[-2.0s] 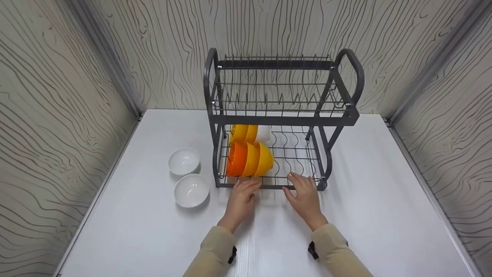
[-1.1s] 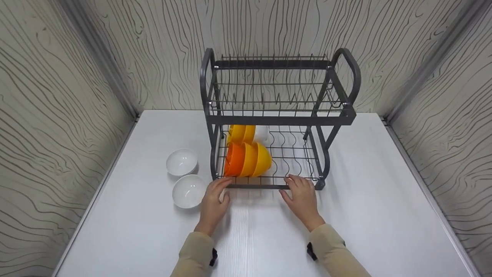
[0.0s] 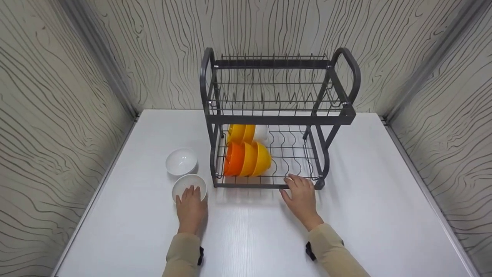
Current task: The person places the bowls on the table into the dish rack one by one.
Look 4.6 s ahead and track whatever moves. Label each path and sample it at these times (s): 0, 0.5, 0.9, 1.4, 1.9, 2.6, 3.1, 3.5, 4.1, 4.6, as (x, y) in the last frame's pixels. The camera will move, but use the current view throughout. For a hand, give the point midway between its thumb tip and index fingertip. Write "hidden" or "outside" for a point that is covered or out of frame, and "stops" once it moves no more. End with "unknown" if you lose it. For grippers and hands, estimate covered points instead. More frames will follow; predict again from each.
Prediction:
white bowl: (189, 190) (187, 191) (185, 191) (184, 193) (184, 190) (195, 180) (208, 177) (223, 177) (242, 179) (249, 183)
left hand: (208, 200) (207, 203) (206, 201) (206, 201) (207, 196) (217, 187) (232, 188) (244, 189) (264, 194) (270, 197)
right hand: (288, 191) (288, 190) (288, 191) (288, 191) (289, 191) (288, 188) (281, 184) (273, 185) (263, 190) (264, 189)

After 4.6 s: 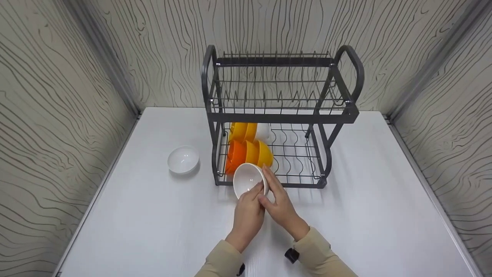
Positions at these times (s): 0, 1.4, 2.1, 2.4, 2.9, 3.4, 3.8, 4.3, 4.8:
white bowl: (251, 182) (267, 175) (285, 162) (286, 154) (283, 143) (281, 133) (276, 130) stops
left hand: (272, 196) (275, 198) (263, 193) stops
right hand: (265, 188) (282, 181) (299, 169) (297, 161) (292, 148) (289, 137) (283, 131) (279, 131) (276, 133)

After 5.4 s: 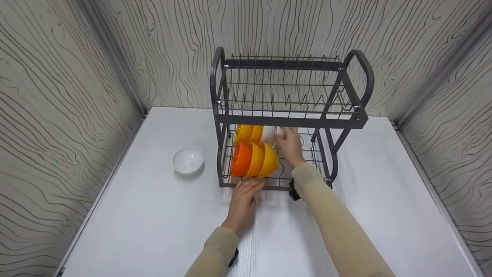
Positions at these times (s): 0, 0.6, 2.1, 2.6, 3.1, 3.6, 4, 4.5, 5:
right hand: (281, 134) (280, 132) (283, 132) (287, 127) (292, 126) (293, 136) (293, 145) (295, 160) (301, 178)

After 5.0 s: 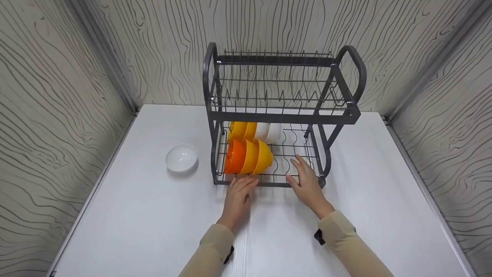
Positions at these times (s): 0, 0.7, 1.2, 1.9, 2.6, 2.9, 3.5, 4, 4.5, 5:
left hand: (260, 192) (259, 192) (260, 192) (259, 193) (219, 187) (200, 176) (197, 166) (193, 170) (196, 175) (195, 175)
right hand: (295, 174) (297, 186) stops

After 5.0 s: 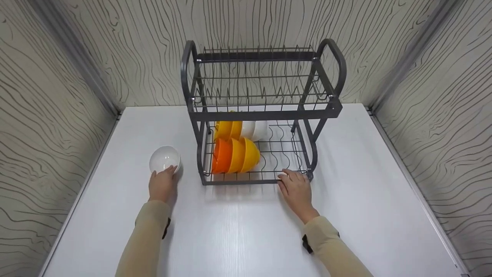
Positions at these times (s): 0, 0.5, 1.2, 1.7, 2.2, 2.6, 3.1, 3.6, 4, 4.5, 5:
white bowl: (165, 160) (164, 158) (169, 157) (174, 159) (184, 162) (208, 165) (238, 168) (255, 169) (257, 170) (262, 169) (275, 163)
left hand: (183, 177) (184, 175) (189, 173) (193, 175) (206, 182) (228, 185) (256, 188) (274, 191) (276, 194) (276, 193) (258, 189)
right hand: (284, 185) (284, 185) (284, 185) (283, 184) (279, 180) (268, 182) (264, 183) (272, 179) (272, 179) (274, 179) (287, 170)

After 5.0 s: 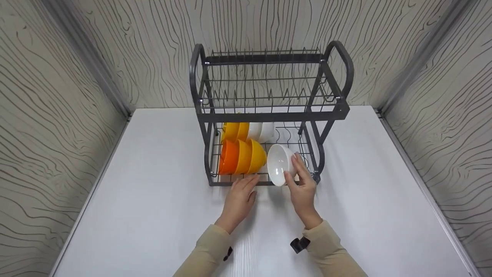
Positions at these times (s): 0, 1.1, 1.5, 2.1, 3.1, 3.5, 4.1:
white bowl: (281, 165) (275, 156) (273, 154) stops
right hand: (294, 172) (280, 163) (277, 163) stops

